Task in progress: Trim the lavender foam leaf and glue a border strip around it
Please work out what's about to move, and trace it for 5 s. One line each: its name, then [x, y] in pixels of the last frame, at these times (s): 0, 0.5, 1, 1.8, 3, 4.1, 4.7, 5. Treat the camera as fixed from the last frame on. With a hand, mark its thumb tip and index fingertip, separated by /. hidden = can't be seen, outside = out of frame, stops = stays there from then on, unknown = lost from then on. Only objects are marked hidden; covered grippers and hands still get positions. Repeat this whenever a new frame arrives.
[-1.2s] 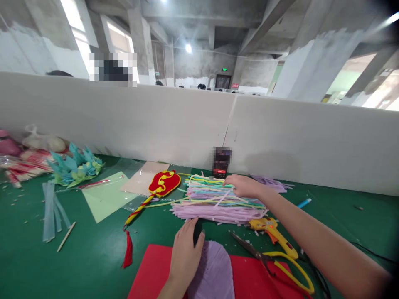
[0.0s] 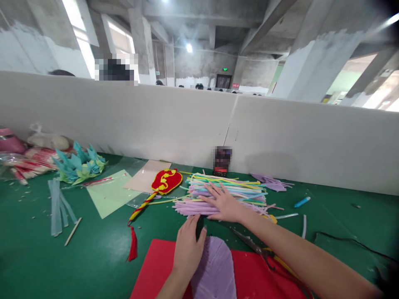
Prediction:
right hand: [208, 220]/[199, 196] [211, 217]/[199, 198] [209, 206]/[200, 193] [210, 216]/[201, 198] [203, 212]/[195, 195] [212, 212]/[208, 210] [196, 209]/[197, 209] [194, 208]/[197, 207]

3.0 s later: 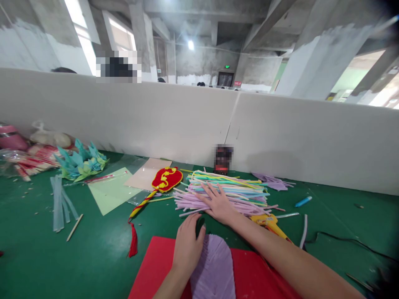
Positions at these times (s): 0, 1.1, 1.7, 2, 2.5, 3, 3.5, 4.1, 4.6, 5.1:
yellow hot glue gun: [269, 223] [269, 223] [269, 223] [269, 223] [270, 225] [272, 225] [291, 230] [304, 239] [307, 231] [315, 238]
left hand: [202, 226]/[203, 215] [201, 224]/[202, 215] [200, 224]/[202, 216] [201, 225]/[202, 215] [202, 223]/[202, 215] [202, 223]/[202, 214] [202, 223]/[202, 214] [202, 223]/[202, 214] [255, 228]/[256, 216] [271, 228]/[273, 228]
right hand: [203, 210]/[196, 193] [211, 211]/[208, 208] [196, 207]/[197, 207] [195, 206]/[197, 205] [263, 216]/[262, 217] [277, 229]/[280, 233] [299, 236]/[299, 241] [314, 248]/[311, 250] [316, 238]/[309, 240] [326, 246]/[319, 248]

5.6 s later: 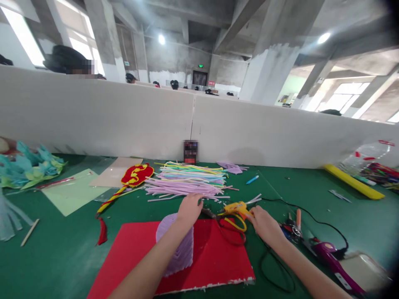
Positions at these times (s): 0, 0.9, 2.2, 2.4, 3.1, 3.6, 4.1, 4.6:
left hand: [201, 201]/[205, 196] [180, 198]/[183, 197] [178, 196]/[182, 195] [176, 196]/[180, 195] [173, 196]/[174, 193] [173, 195]/[174, 194] [172, 195]/[173, 194] [170, 194]/[168, 193]
right hand: [248, 214]/[250, 219] [185, 172]/[187, 167] [186, 172]/[184, 170] [193, 194]/[193, 197] [203, 196]/[203, 199] [194, 195]/[191, 195] [202, 194]/[200, 196] [206, 207]/[202, 206]

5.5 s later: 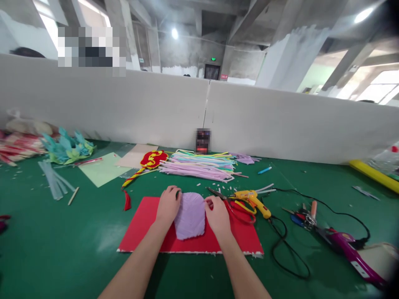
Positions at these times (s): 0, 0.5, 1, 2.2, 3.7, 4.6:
lavender pipe-cleaner leaf: [190, 216] [192, 217] [194, 217] [193, 217] [194, 216] [196, 222]
left hand: [179, 191]/[182, 190] [183, 194]/[184, 195] [185, 193]/[187, 196] [183, 194]/[185, 196] [187, 190]/[188, 191] [196, 201]/[198, 195]
right hand: [208, 203]/[205, 203] [207, 201]/[203, 199] [205, 202]/[203, 199] [203, 199]/[203, 197] [206, 198]/[207, 195] [206, 198]/[205, 197]

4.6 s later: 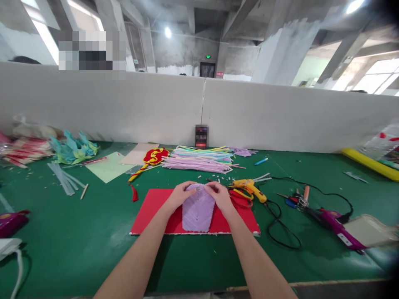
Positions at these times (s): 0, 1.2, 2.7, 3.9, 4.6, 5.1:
lavender pipe-cleaner leaf: [198, 208] [198, 209] [198, 210] [199, 198] [207, 186] [210, 176]
red and yellow handled scissors: [232, 191] [232, 191] [240, 175] [217, 159] [228, 159] [236, 159]
left hand: [197, 190]/[199, 185] [196, 190]/[197, 188] [196, 190]/[197, 188] [208, 177]/[211, 177] [202, 177]/[204, 179] [206, 175]/[208, 171]
right hand: [206, 187]/[205, 187] [259, 191]/[263, 193] [235, 190]/[236, 190] [215, 177]/[217, 179] [220, 180]/[226, 181] [226, 175]/[230, 181]

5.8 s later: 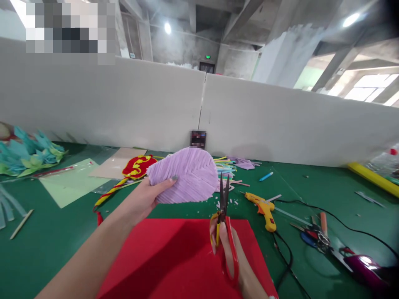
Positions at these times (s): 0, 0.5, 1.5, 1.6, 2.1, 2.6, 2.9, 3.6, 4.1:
lavender pipe-cleaner leaf: [185, 176] [192, 188] [193, 189] [193, 189] [193, 189] [192, 189] [184, 181] [183, 178] [187, 186]
left hand: [176, 178]/[175, 168] [185, 187]/[186, 175] [187, 188]/[188, 176] [187, 189]/[188, 176] [188, 188]/[188, 176] [187, 188]/[189, 177] [176, 181]/[177, 169] [174, 179]/[174, 166] [181, 185]/[180, 172]
right hand: [220, 222]/[210, 231] [225, 219]/[217, 232] [223, 217]/[218, 232] [223, 217]/[218, 232] [223, 217]/[220, 237] [220, 218]/[222, 240] [211, 225]/[214, 223] unknown

